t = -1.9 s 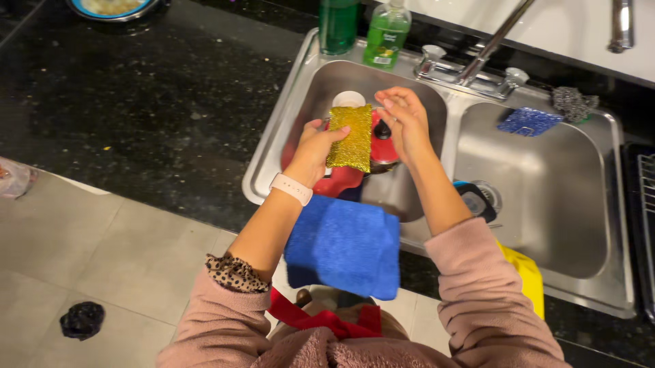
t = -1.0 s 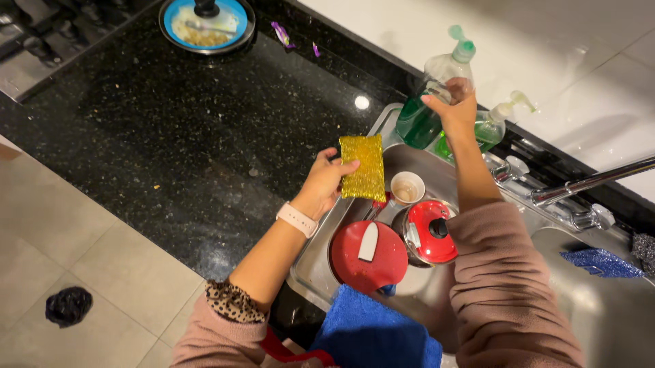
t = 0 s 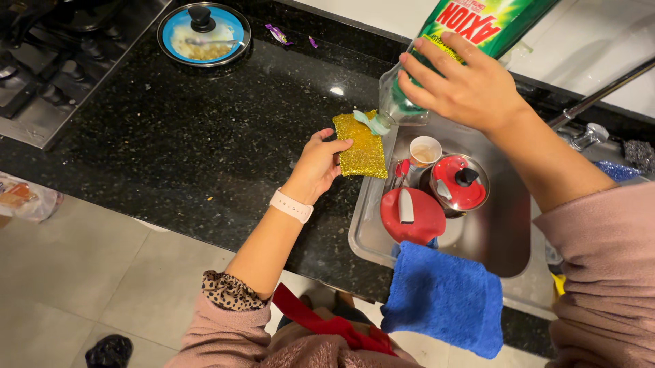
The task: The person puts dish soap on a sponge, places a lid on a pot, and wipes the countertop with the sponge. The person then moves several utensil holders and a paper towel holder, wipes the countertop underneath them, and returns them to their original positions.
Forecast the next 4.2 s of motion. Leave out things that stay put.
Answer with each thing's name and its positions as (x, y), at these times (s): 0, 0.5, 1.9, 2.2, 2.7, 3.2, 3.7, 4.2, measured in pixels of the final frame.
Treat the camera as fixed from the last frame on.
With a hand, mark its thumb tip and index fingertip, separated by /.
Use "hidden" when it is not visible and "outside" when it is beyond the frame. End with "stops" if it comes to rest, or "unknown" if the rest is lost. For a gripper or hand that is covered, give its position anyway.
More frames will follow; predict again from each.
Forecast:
gold scouring sponge: (360, 145) (370, 155) (347, 118) (339, 113) (320, 124) (258, 132) (186, 135) (181, 120)
green dish soap bottle: (461, 43) (463, 49) (441, 67) (444, 54) (425, 74) stops
left hand: (349, 144)/(335, 132) (358, 151)/(347, 137) (342, 122)/(323, 115) (337, 119)/(318, 117) (315, 131)/(301, 128) (270, 141)/(254, 137) (149, 117)/(147, 121) (170, 55)/(157, 62)
right hand: (410, 78)/(405, 79) (421, 85)/(411, 82) (423, 67)/(451, 44) (423, 57)/(449, 38) (427, 67)/(454, 58) (274, 140)/(279, 131) (217, 138)/(228, 129) (267, 57)/(281, 60)

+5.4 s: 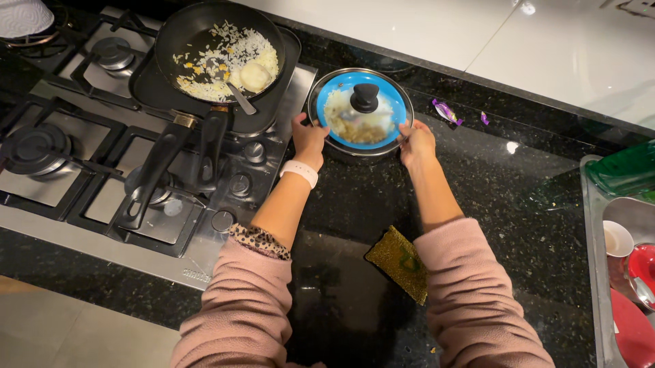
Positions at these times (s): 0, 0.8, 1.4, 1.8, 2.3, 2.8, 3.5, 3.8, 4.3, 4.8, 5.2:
blue plate of food with glass lid: (360, 112) (360, 111) (307, 58) (240, 67) (229, 60) (225, 57) (223, 50) (222, 50) (223, 52) (209, 60) (209, 60)
left hand: (325, 130)/(304, 118) (324, 125)/(304, 113) (263, 81)/(234, 65) (197, 84)/(173, 72) (190, 74)/(180, 71) (177, 77)/(167, 76) (173, 71)/(164, 72) (170, 70)/(162, 71) (169, 72)/(152, 68) (297, 81)/(274, 44) (405, 183)/(395, 161)
right hand: (399, 127)/(408, 123) (395, 113)/(402, 114) (354, 58)/(370, 54) (287, 62)/(302, 62) (263, 48)/(278, 51) (274, 49)/(287, 51) (277, 50)/(293, 49) (273, 47)/(293, 48) (273, 46)/(301, 52) (368, 80)/(388, 74) (441, 156)/(459, 149)

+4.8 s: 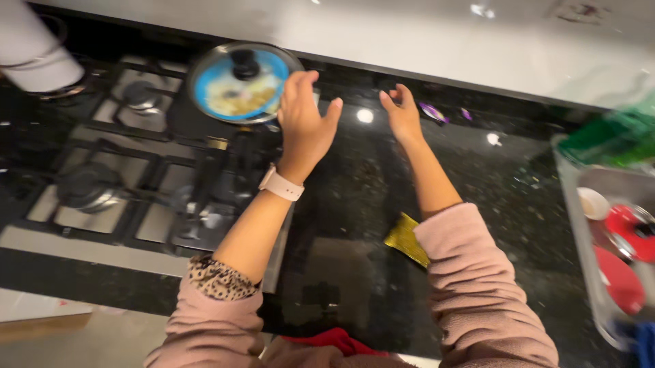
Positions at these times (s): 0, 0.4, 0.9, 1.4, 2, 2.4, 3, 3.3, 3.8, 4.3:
gold scouring sponge: (407, 239) (407, 239) (407, 239) (407, 239) (407, 239) (407, 239) (445, 233) (390, 233) (411, 218) (424, 212)
purple candy wrapper: (433, 112) (433, 112) (433, 112) (408, 127) (390, 198) (368, 216) (343, 230) (333, 237) (333, 240) (335, 250)
left hand: (337, 105)/(316, 78) (422, 179)/(410, 162) (417, 190)/(407, 180) (420, 168)/(397, 160) (397, 187)/(401, 192) (379, 208)/(382, 210) (357, 227)/(354, 225) (321, 220)/(334, 228) (324, 240)/(319, 226) (322, 247)/(324, 236)
right hand: (380, 96)/(394, 89) (446, 153)/(460, 146) (444, 127)/(468, 114) (414, 139)/(413, 125) (410, 216)/(409, 189) (425, 245)/(432, 226) (442, 248)/(451, 222) (390, 244)/(388, 225) (401, 228)/(401, 211) (413, 219)/(414, 201)

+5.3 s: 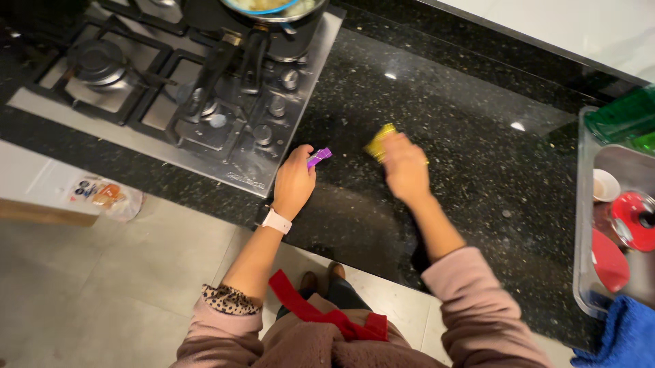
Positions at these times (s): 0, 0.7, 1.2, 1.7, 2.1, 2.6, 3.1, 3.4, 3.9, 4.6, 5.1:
gold scouring sponge: (385, 143) (388, 129) (354, 141) (340, 160) (355, 149) (322, 160) (297, 203) (285, 197) (293, 205) (333, 195) (351, 184)
purple candy wrapper: (318, 157) (277, 168) (254, 185) (271, 184) (267, 186) (253, 190) (217, 199) (212, 195) (245, 190) (243, 190) (243, 195)
left hand: (311, 167)/(310, 151) (284, 178)/(275, 163) (266, 193)/(254, 183) (278, 191)/(266, 182) (278, 193)/(265, 185) (257, 192)/(253, 185) (217, 205)/(210, 193) (216, 198)/(208, 188) (245, 194)/(242, 185) (237, 192)/(237, 181) (239, 177)/(239, 175)
right hand: (379, 158)/(373, 145) (375, 148)/(377, 130) (352, 161)/(350, 146) (347, 171)/(344, 154) (353, 169)/(351, 156) (323, 179)/(321, 168) (305, 215)/(296, 200) (292, 208)/(284, 192) (293, 224)/(294, 211) (326, 212)/(328, 195) (345, 200)/(348, 185)

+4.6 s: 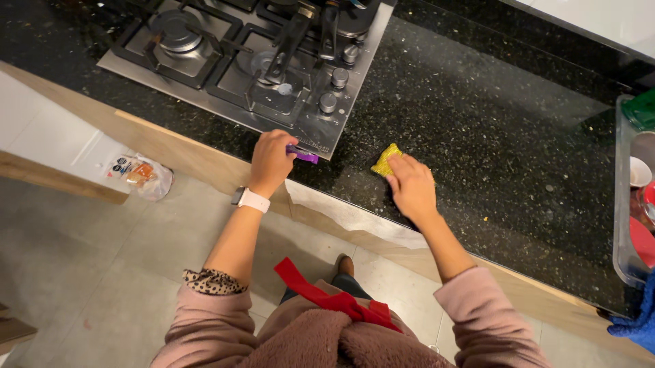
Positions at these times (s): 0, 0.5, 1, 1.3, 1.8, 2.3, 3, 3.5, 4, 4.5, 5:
gold scouring sponge: (388, 162) (404, 153) (392, 157) (389, 160) (386, 164) (384, 190) (487, 155) (393, 174) (392, 173) (356, 159) (232, 131)
purple candy wrapper: (303, 154) (306, 158) (293, 150) (293, 150) (293, 150) (293, 150) (293, 150) (293, 150) (297, 160) (286, 149) (150, 146)
left hand: (296, 157)/(296, 147) (302, 141)/(300, 140) (353, 164)/(348, 161) (359, 165)/(353, 163) (360, 162)/(355, 162) (361, 163)/(354, 160) (363, 168)/(356, 163) (326, 162)/(325, 155) (298, 169)/(296, 142) (283, 158)/(282, 151) (150, 154)/(151, 149)
right hand: (379, 179)/(381, 164) (396, 169)/(399, 155) (384, 177)/(390, 161) (383, 176)/(388, 162) (385, 175)/(389, 160) (380, 206)/(385, 188) (469, 160)/(489, 152) (380, 189)/(396, 174) (380, 181)/(398, 167) (350, 171)/(361, 154) (232, 145)/(229, 123)

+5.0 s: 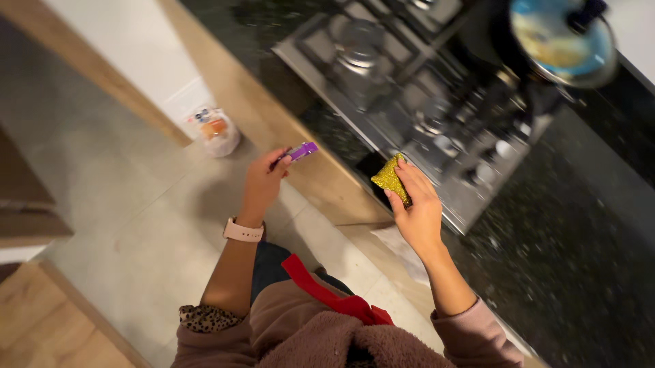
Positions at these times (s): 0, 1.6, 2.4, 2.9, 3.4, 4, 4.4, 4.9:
gold scouring sponge: (392, 178) hidden hidden (289, 75) (361, 78) outside outside outside
purple candy wrapper: (298, 153) (213, 128) (200, 115) (187, 101) (187, 101) hidden hidden hidden
left hand: (292, 159)/(291, 151) (217, 132)/(212, 132) (218, 109)/(217, 109) (213, 65)/(215, 64) (220, 40)/(222, 37) (181, 20)/(184, 21) outside/(159, 1) outside

